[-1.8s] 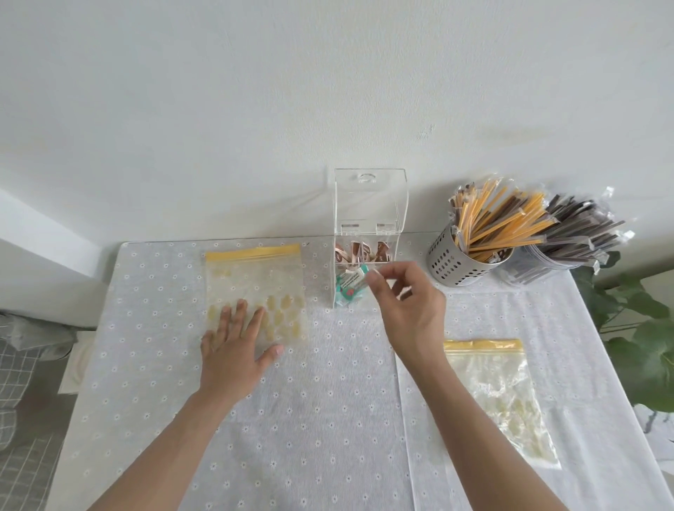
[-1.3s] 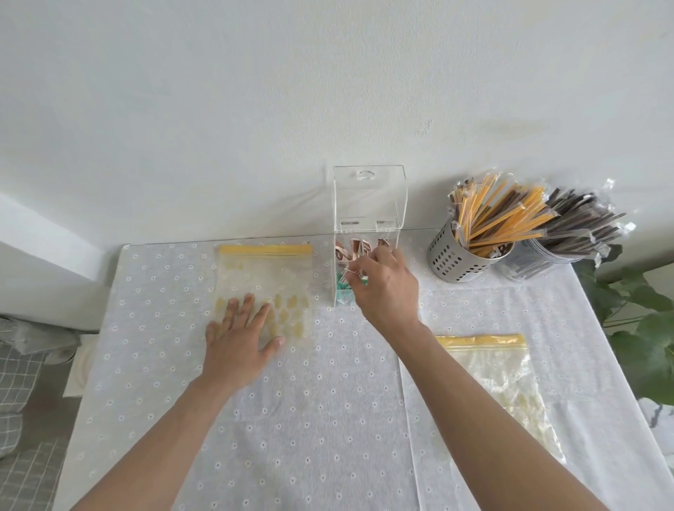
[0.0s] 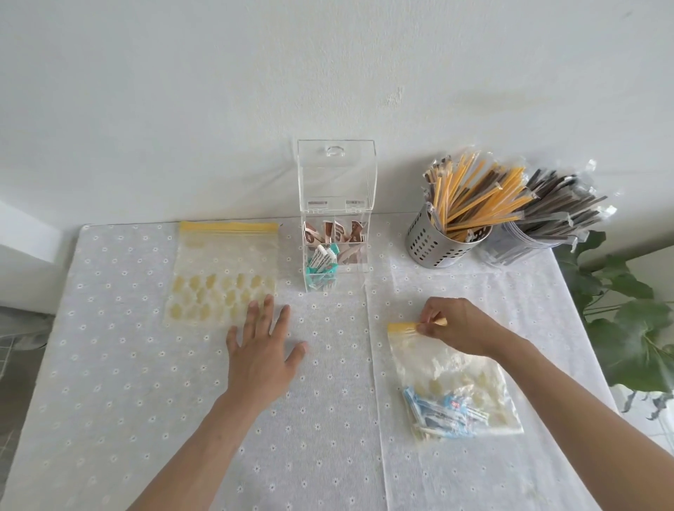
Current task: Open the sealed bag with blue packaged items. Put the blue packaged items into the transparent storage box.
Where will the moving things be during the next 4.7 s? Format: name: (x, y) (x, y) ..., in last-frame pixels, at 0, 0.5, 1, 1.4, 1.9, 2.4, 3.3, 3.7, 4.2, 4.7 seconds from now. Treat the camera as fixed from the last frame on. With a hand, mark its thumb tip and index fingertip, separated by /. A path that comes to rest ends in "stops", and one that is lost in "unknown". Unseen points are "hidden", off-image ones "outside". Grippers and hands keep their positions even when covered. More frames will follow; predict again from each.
yellow-trimmed zip bag: (453, 381) (391, 346) (366, 340) (358, 351) (288, 363) (268, 387) (291, 367) (288, 364) (291, 358) (292, 355)
left hand: (304, 338)/(283, 302) (297, 338)/(279, 303) (335, 338)/(314, 326) (314, 337)/(306, 329) (254, 338)/(245, 326) (313, 338)/(306, 358) (274, 342)/(266, 357) (291, 334)/(286, 349) (277, 329)/(277, 340) (258, 331)/(257, 336)
right hand: (420, 329)/(426, 327) (406, 291)/(411, 295) (403, 294)/(404, 301) (401, 311)/(405, 319) (356, 344)/(346, 334) (307, 354)/(324, 328) (356, 347)/(353, 365) (351, 340)/(359, 335) (347, 345)/(331, 354) (329, 333)/(312, 317)

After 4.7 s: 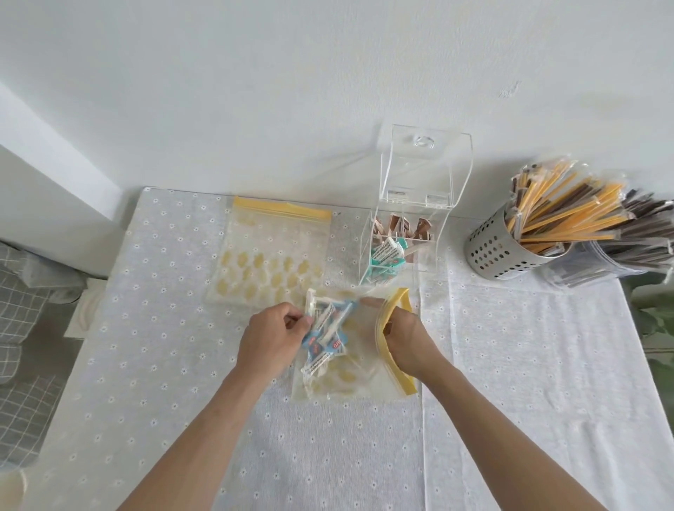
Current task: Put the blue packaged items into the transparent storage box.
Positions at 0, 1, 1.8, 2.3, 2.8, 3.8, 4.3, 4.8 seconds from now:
bunch of blue and white sachets: hidden (333, 316) (414, 300) (452, 250) (429, 258) (415, 260) stops
left hand: (308, 317)/(306, 322) (296, 312)/(298, 314) stops
right hand: (380, 330)/(363, 311) (339, 306)/(335, 297) (405, 305)/(405, 301) (458, 245)/(461, 245) (433, 256)/(437, 255) (375, 348)/(366, 332) (325, 343)/(324, 332) (332, 313)/(328, 291)

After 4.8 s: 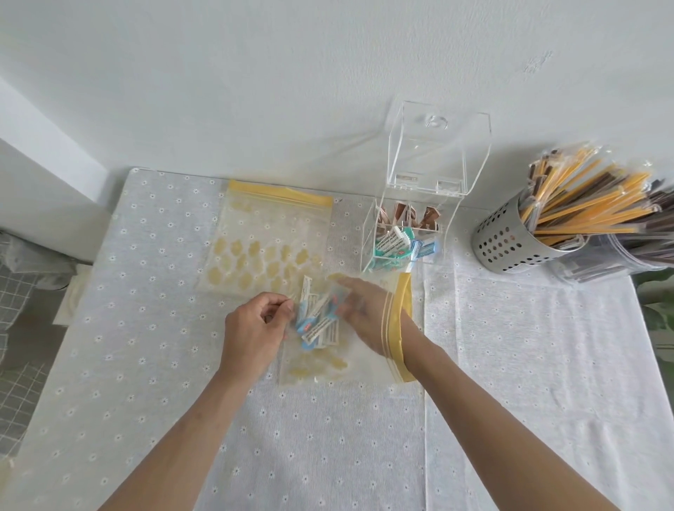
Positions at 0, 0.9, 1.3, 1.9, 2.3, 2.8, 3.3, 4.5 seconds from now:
bunch of blue and white sachets: hidden (329, 339) (338, 338) (336, 343) (371, 326) (466, 268) (464, 236) (425, 252)
right hand: (332, 306)/(328, 283) (353, 330)/(349, 325) (361, 332)/(362, 330) (359, 342)/(354, 332) (402, 329)/(397, 335) (473, 277)/(470, 268) (471, 233)/(466, 227) (434, 294)/(436, 299)

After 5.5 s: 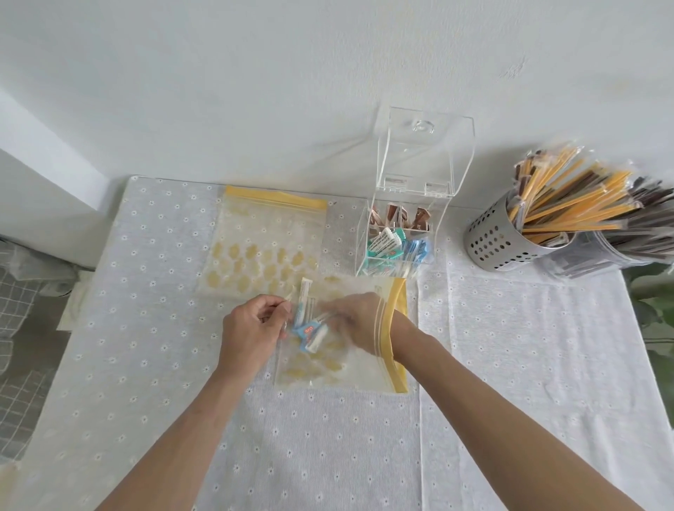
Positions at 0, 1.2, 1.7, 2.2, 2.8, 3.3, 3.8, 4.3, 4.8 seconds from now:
bunch of blue and white sachets: (316, 329) (433, 285) (440, 237) (434, 248) (419, 251) hidden hidden hidden hidden
bunch of blue and white sachets: hidden (307, 314) (307, 314) (307, 314) (307, 314) (307, 314) (307, 314) (307, 328) (308, 335)
right hand: (335, 315)/(320, 305) (449, 292)/(444, 277) (463, 242)/(456, 225) (457, 248)/(438, 234) (446, 263)/(449, 249) (392, 323)/(384, 321) (327, 306)/(315, 286) (329, 304)/(309, 298) (324, 323)/(319, 312)

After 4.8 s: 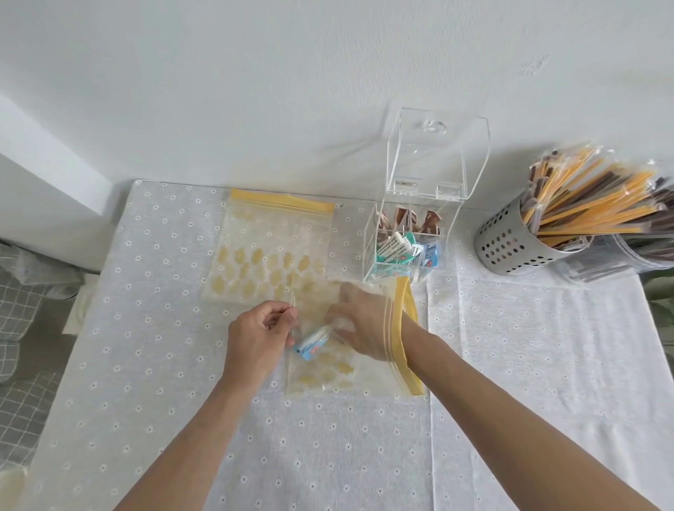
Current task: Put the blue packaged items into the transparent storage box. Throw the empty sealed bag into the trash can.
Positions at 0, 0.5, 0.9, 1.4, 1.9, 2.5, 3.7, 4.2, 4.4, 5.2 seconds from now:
yellow-trimmed zip bag: (353, 337) (353, 336) (352, 333) (354, 334) (353, 334) (352, 334) (349, 346) (353, 349) (359, 347) (302, 336)
bunch of blue and white sachets: (315, 341) (329, 337) (354, 329) (449, 265) (438, 250) (431, 256) (431, 256) (431, 256) (431, 256) hidden
left hand: (291, 310)/(294, 312) (292, 309)/(295, 310) (292, 309)/(296, 311) (292, 309)/(295, 310) (292, 308)/(296, 310) (292, 308)/(295, 311) (310, 323)/(308, 296) (379, 354)/(387, 317) (373, 349)/(368, 306) (271, 281)/(271, 289)
right hand: (332, 330)/(326, 318) (348, 331)/(343, 318) (382, 339)/(376, 329) (469, 277)/(469, 266) (456, 247)/(448, 248) (455, 246)/(454, 252) (395, 351)/(402, 352) (402, 373)/(404, 368) (408, 365)/(408, 367) (372, 328)/(369, 319)

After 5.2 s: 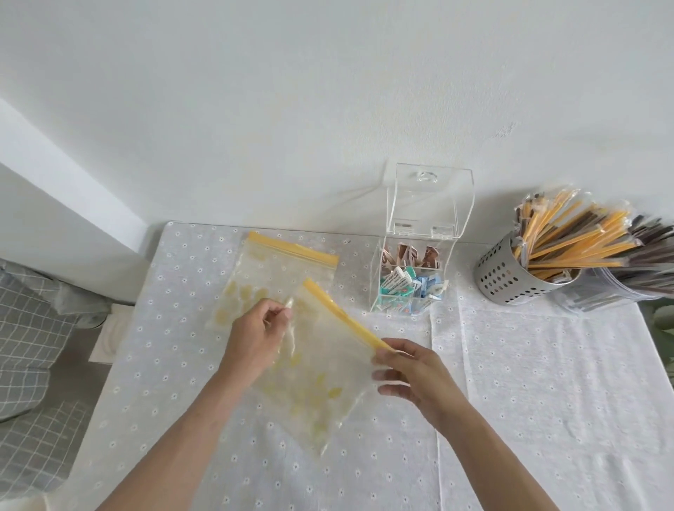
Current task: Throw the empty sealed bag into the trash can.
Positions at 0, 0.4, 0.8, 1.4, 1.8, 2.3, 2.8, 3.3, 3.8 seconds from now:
yellow-trimmed zip bag: (276, 278) (276, 278) (270, 293) (294, 341) (410, 457) outside outside outside outside
yellow-trimmed zip bag: (314, 363) (276, 297) (269, 298) (295, 348) (411, 467) outside outside outside outside
left hand: (286, 312)/(286, 320) (231, 265)/(231, 270) (242, 268)/(236, 272) (258, 311)/(255, 302) (356, 417)/(353, 391) outside outside outside outside
right hand: (379, 356)/(376, 348) (324, 303)/(332, 298) (313, 287)/(316, 292) (341, 334)/(341, 342) (483, 474)/(474, 470) outside outside outside outside

